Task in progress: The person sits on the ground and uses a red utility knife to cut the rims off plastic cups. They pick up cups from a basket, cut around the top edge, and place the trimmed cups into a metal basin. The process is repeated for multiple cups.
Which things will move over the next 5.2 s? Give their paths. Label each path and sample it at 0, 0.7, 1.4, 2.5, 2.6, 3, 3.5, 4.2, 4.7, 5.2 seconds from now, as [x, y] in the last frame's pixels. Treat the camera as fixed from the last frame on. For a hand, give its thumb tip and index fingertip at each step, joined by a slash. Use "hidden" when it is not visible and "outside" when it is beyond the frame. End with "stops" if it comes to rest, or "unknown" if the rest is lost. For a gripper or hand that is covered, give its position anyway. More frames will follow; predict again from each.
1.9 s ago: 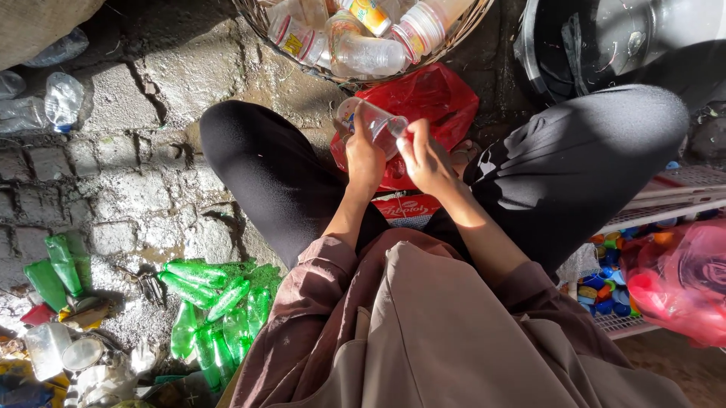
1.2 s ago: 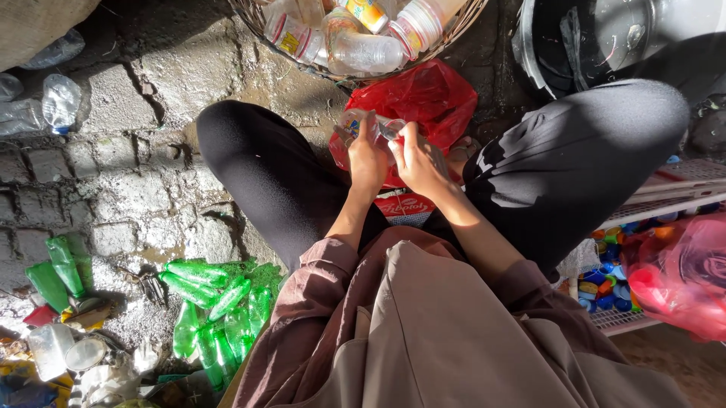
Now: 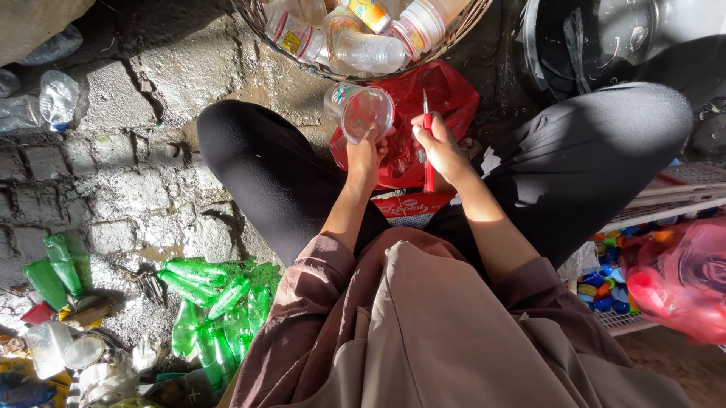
red utility knife: [428, 142] [421, 141] [418, 143] [404, 144] [405, 148] [410, 149] [421, 136] [414, 147] [415, 142] [438, 106]
clear plastic cup: [361, 111] [368, 115] [364, 120] [359, 113] [357, 110] [357, 112] [358, 118] [358, 125] [364, 125] [393, 121]
left hand: [376, 121]/[373, 125] [369, 132]/[372, 136] [361, 141]/[365, 143] [371, 134]/[381, 143] [364, 129]/[377, 143] [365, 134]/[377, 145] [367, 137]/[370, 148] [372, 144]/[365, 151] [375, 145]/[367, 153] [393, 143]/[392, 163]
right hand: [410, 129]/[410, 124] [408, 142]/[410, 134] [407, 142]/[411, 134] [400, 134]/[398, 145] [395, 143]/[397, 147] [402, 147]/[403, 124] [411, 138]/[410, 123] [396, 138]/[404, 138] [403, 134]/[410, 130] [421, 114]/[427, 111]

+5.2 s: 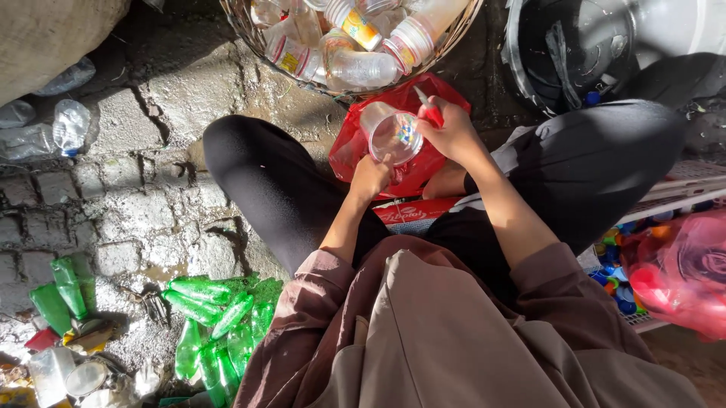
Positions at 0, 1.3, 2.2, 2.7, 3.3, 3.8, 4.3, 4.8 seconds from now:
red utility knife: [433, 116] [534, 94] [511, 99] [505, 99] [507, 89] [508, 82] [484, 52] [444, 34]
clear plastic cup: [390, 131] hidden [567, 64] stops
stack of clear plastic cups: [362, 69] [366, 66] [334, 19] [333, 31] stops
orange-labelled plastic cup: [360, 28] [360, 28] [360, 28] [360, 28] [360, 28] [395, 18] [445, 29] [402, 20]
purple-labelled plastic cup: hidden hidden hidden hidden hidden hidden [408, 3] [365, 14]
left hand: [391, 152]/[391, 172] [383, 80]/[370, 63] [291, 38]/[300, 43] [376, 75]/[350, 80] [379, 70]/[375, 68] [389, 1]/[383, 8] [401, 16]/[395, 17] [372, 34]/[356, 36]
right hand: [417, 123]/[422, 121] [547, 46]/[545, 48] [505, 67]/[504, 70] [497, 68]/[498, 71] [493, 65]/[495, 67] [491, 61]/[492, 61] [452, 43]/[462, 27] [408, 34]/[422, 22]

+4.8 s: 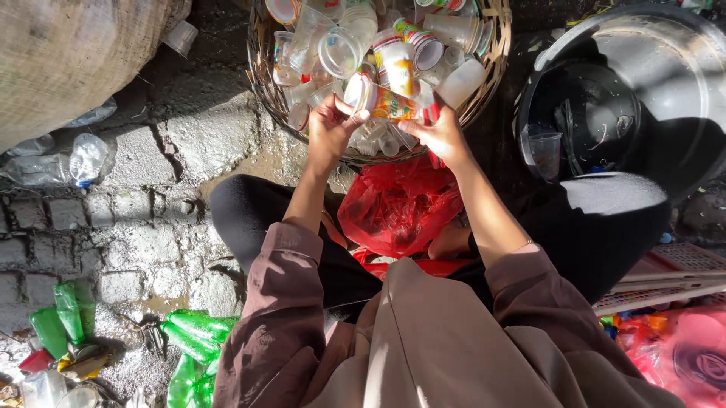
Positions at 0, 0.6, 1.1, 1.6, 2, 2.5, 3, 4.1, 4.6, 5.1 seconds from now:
red utility knife: [432, 119] [442, 142] [433, 184] [434, 190] [432, 195] [438, 204] [436, 200] [442, 208] stops
orange-labelled plastic cup: [394, 105] [407, 93] [384, 103] stops
purple-labelled plastic cup: [362, 95] [329, 93] [398, 186] [402, 207] [406, 211] [411, 218] [398, 192] [397, 193] [398, 195] [394, 183]
left hand: [367, 112]/[353, 112] [346, 113]/[341, 111] [391, 164]/[393, 167] [397, 180]/[400, 186] [396, 183]/[400, 189] [406, 193]/[407, 195] [413, 199]/[407, 196] [423, 215]/[402, 181] [409, 223]/[405, 194] [418, 201]/[391, 159]
right hand: [399, 116]/[413, 106] [427, 118]/[432, 120] [432, 177]/[425, 176] [428, 193]/[434, 186] [424, 198]/[436, 193] [421, 202]/[440, 199] [422, 203]/[438, 196] [426, 202]/[416, 174] [425, 205]/[413, 179] [421, 204]/[415, 172]

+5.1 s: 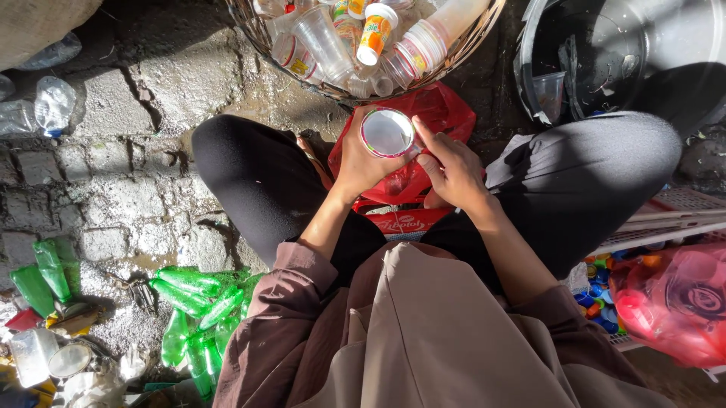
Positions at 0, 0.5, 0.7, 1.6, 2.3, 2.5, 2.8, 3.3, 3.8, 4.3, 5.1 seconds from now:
red utility knife: [437, 160] [436, 161] [430, 164] [430, 163] [429, 158] [428, 153] [433, 143] [427, 140] [426, 142] [423, 142] [451, 175]
purple-labelled plastic cup: [388, 136] [386, 140] [383, 143] [381, 145] [377, 149] [379, 145] [392, 125] [379, 120] [379, 127] [380, 126] [401, 171]
left hand: [414, 156]/[385, 109] [407, 158]/[386, 120] [402, 166]/[386, 130] [398, 165]/[387, 134] [390, 157]/[385, 144] [395, 149]/[387, 126] [399, 144]/[395, 124] [390, 141]/[391, 134] [395, 138]/[398, 141] [395, 139]/[396, 142] [426, 188]/[402, 145]
right hand: [418, 157]/[411, 122] [420, 157]/[410, 123] [417, 162]/[402, 133] [417, 163]/[407, 137] [416, 161]/[415, 150] [415, 156]/[418, 144] [419, 146]/[427, 129] [421, 148]/[422, 122] [419, 147]/[424, 133] [417, 143]/[410, 120] [449, 182]/[427, 139]

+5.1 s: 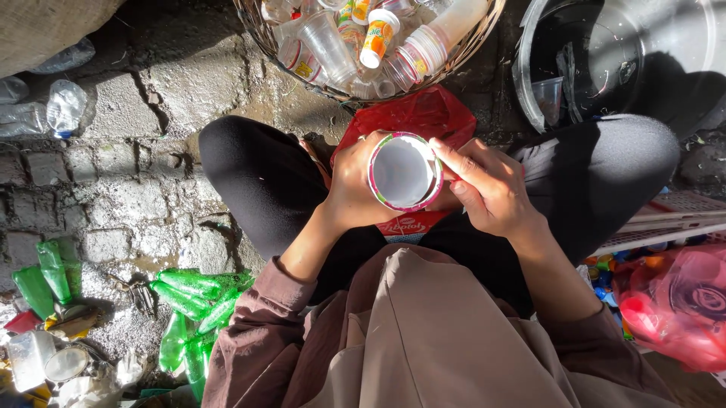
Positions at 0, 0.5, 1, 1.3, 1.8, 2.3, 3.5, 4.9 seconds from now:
red utility knife: [454, 176] [459, 183] [474, 189] [475, 200] [480, 204] [470, 173] [462, 174] [484, 146]
purple-labelled plastic cup: [404, 172] [406, 177] [416, 197] [418, 204] [412, 202] [400, 133] [399, 148] [421, 157]
left hand: [429, 189]/[406, 146] [421, 191]/[412, 159] [429, 191]/[417, 163] [424, 207]/[420, 179] [440, 213]/[420, 180] [419, 155]/[419, 157] [412, 165]/[418, 164] [426, 175]/[433, 180]
right hand: [452, 183]/[430, 140] [453, 189]/[434, 149] [474, 201]/[448, 158] [473, 212]/[445, 166] [471, 212]/[444, 165] [447, 172]/[438, 128] [435, 183]/[444, 154] [488, 143]/[472, 141]

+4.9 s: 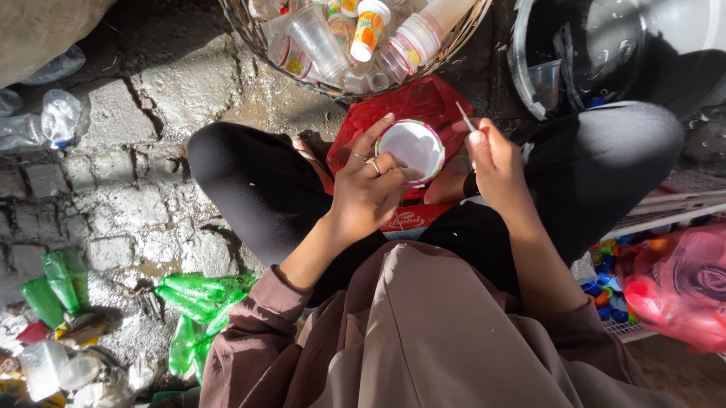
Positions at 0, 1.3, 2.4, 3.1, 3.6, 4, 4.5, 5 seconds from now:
red utility knife: [474, 138] [440, 171] [443, 176] [442, 164] [441, 172] [442, 173] [437, 171] [442, 177]
purple-labelled plastic cup: [408, 153] [392, 133] [387, 139] [393, 139] [392, 136] [396, 146] [388, 148] [388, 145]
left hand: [415, 171]/[422, 176] [402, 152]/[408, 151] [402, 159]/[402, 150] [414, 157]/[410, 150] [401, 149]/[412, 149] [409, 154]/[412, 156] [400, 167]/[402, 161] [395, 158]/[411, 160]
right hand: [477, 136]/[462, 135] [420, 173]/[429, 157] [422, 162]/[416, 132] [428, 154]/[416, 126] [421, 161]/[416, 126] [422, 160]/[417, 136] [415, 164]/[411, 139] [420, 166]/[416, 131]

